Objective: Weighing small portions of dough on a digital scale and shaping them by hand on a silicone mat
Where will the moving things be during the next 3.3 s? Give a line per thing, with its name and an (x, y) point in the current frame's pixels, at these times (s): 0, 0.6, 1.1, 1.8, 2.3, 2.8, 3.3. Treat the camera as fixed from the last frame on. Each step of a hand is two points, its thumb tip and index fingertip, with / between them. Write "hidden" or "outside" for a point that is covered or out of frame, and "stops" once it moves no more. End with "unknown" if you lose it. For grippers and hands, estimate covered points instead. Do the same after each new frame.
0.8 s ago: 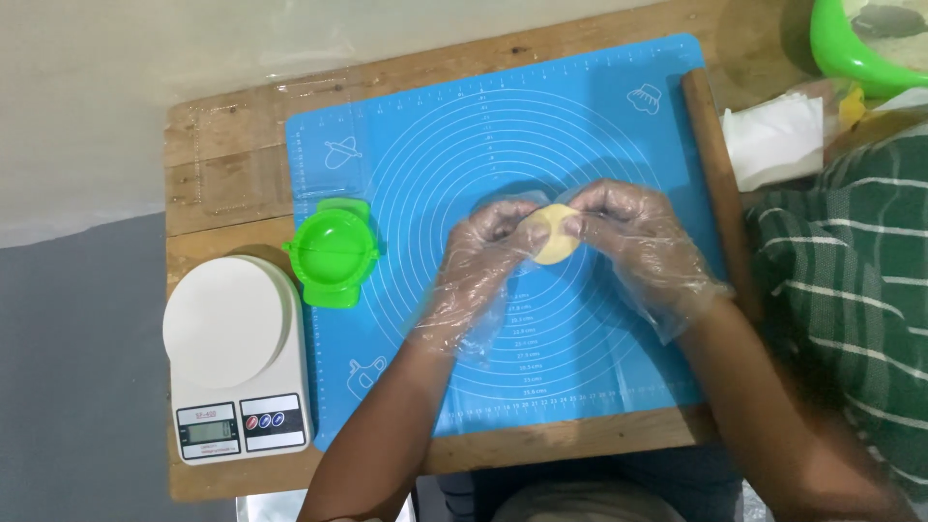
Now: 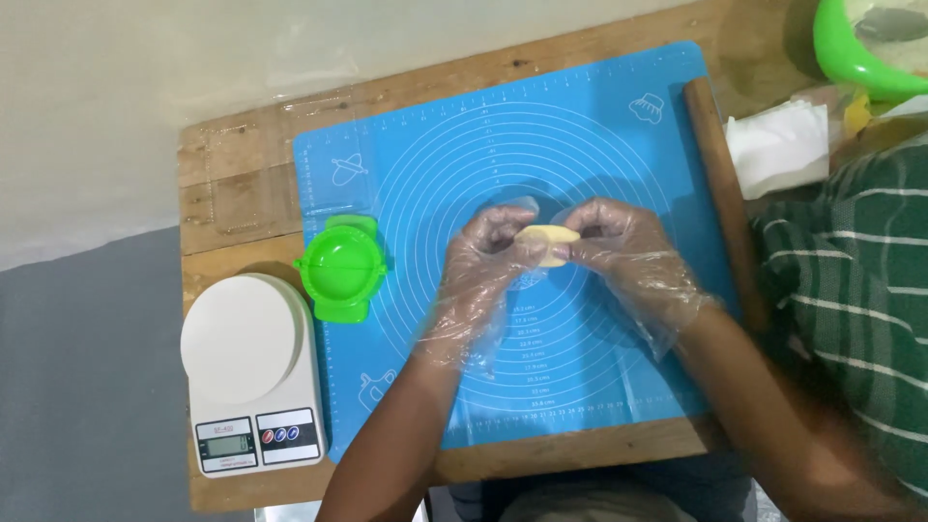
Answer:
pale yellow dough disc: (548, 244) (537, 229) (541, 235) (533, 230) (513, 240) (508, 252) hidden
left hand: (555, 238)/(534, 217) (547, 223)/(532, 209) (555, 224)/(537, 199) (536, 219)/(517, 200) (502, 238)/(495, 221) (491, 253)/(477, 253) (569, 202)/(503, 94)
right hand: (549, 251)/(559, 227) (550, 241)/(549, 212) (548, 238)/(551, 225) (543, 249)/(556, 210) (524, 241)/(543, 218) (519, 248)/(527, 243) (662, 171)/(670, 147)

